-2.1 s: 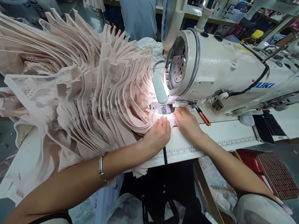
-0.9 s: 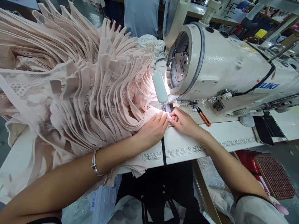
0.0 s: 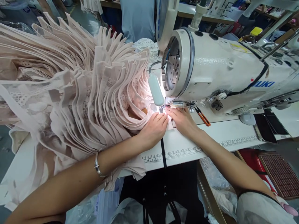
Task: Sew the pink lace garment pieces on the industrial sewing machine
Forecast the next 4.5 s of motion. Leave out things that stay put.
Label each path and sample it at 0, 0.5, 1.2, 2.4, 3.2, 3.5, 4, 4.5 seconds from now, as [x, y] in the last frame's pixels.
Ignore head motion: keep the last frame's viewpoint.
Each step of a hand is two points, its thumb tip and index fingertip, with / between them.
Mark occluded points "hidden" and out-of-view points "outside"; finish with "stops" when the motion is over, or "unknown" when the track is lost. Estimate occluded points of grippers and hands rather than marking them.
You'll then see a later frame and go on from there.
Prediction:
pink lace garment piece: [148, 118] [147, 117] [146, 115] [147, 108] [146, 109] [145, 107] [145, 107] [143, 108]
left hand: [163, 123]/[167, 120] [162, 122]/[166, 119] [161, 120]/[166, 116] [161, 119]/[163, 120] [160, 118]/[160, 121] [156, 119]/[162, 118] [156, 118]/[161, 117] [159, 119]/[157, 122]
right hand: [174, 115]/[163, 111] [174, 116]/[163, 111] [171, 115]/[163, 111] [168, 118]/[166, 120] [171, 121]/[164, 121] [174, 119]/[165, 121] [173, 119]/[164, 120] [173, 118]/[162, 116]

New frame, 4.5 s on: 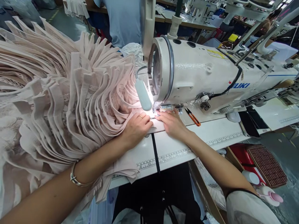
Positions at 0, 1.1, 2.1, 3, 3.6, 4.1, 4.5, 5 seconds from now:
pink lace garment piece: [134, 113] [134, 103] [131, 112] [132, 111] [136, 114] [133, 110] hidden hidden
pink lace garment piece: hidden hidden hidden hidden hidden [134, 127] [135, 120] [139, 119]
left hand: [151, 123]/[149, 126] [144, 112]/[146, 111] [148, 120]/[146, 126] [145, 120]/[146, 127] [147, 125]/[153, 127] [153, 132]/[159, 130] [144, 125]/[147, 127] [149, 127]/[151, 127]
right hand: [164, 120]/[154, 120] [164, 115]/[158, 116] [166, 118]/[155, 111] [165, 119]/[155, 112] [184, 102]/[185, 105] [179, 111]/[177, 112] [165, 119]/[163, 122] [167, 117]/[164, 117]

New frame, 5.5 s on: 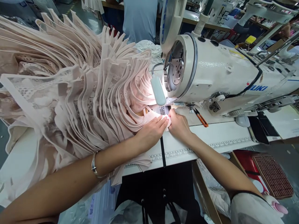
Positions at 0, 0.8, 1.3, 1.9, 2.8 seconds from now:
left hand: [160, 127]/[168, 121] [161, 121]/[162, 122] [164, 124]/[166, 121] [164, 123]/[167, 120] [162, 120]/[165, 118]
right hand: [170, 119]/[167, 117] [166, 123]/[163, 118] [171, 116]/[162, 112] stops

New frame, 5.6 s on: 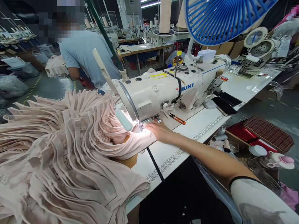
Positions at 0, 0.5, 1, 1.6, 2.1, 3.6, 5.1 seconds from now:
metal bobbin case: hidden [157, 159] [166, 154] hidden hidden hidden hidden
empty metal bobbin: hidden hidden [166, 153] [181, 59] hidden hidden hidden
right hand: [154, 130]/[143, 127] [161, 150]/[150, 162] [165, 144]/[162, 154] [178, 57]/[178, 59] [164, 134]/[162, 125] [199, 66]/[195, 65] unknown

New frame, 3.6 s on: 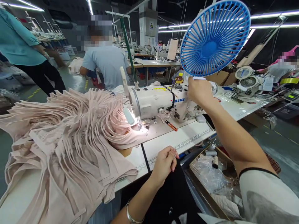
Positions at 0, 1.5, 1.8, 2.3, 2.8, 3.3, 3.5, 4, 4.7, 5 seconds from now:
orange-handled thread snips: [171, 125] [171, 125] [171, 125] [178, 120] [183, 88] [173, 128] stops
bobbin wound with thread: hidden hidden hidden hidden hidden hidden hidden [162, 143] [155, 160] [155, 159]
left hand: [177, 146]/[177, 158] [181, 150]/[182, 162] [175, 158]/[178, 171] [177, 159]/[179, 172] [181, 150]/[184, 165] [159, 149]/[159, 159] [157, 150]/[158, 157] [156, 157]/[158, 152] [157, 155]/[155, 156] [156, 155]/[157, 154]

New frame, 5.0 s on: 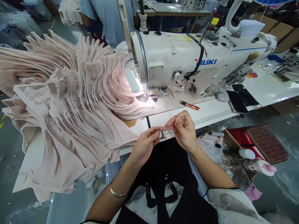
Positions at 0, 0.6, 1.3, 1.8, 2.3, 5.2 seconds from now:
orange-handled thread snips: [190, 105] [190, 105] [190, 105] [190, 105] [175, 113] [198, 108]
metal bobbin case: [160, 134] [155, 130] [156, 131] [150, 117] [152, 119] hidden
bobbin wound with thread: [161, 134] [155, 130] [156, 131] hidden hidden hidden
left hand: [163, 131]/[164, 130] [159, 128]/[156, 125] [161, 131]/[158, 127] [155, 117]/[154, 116] [155, 117]/[153, 117] unknown
right hand: [175, 119]/[176, 122] [173, 130]/[162, 127] [183, 125]/[171, 117] [170, 125]/[170, 128] [175, 114]/[174, 113] [201, 111]/[196, 109]

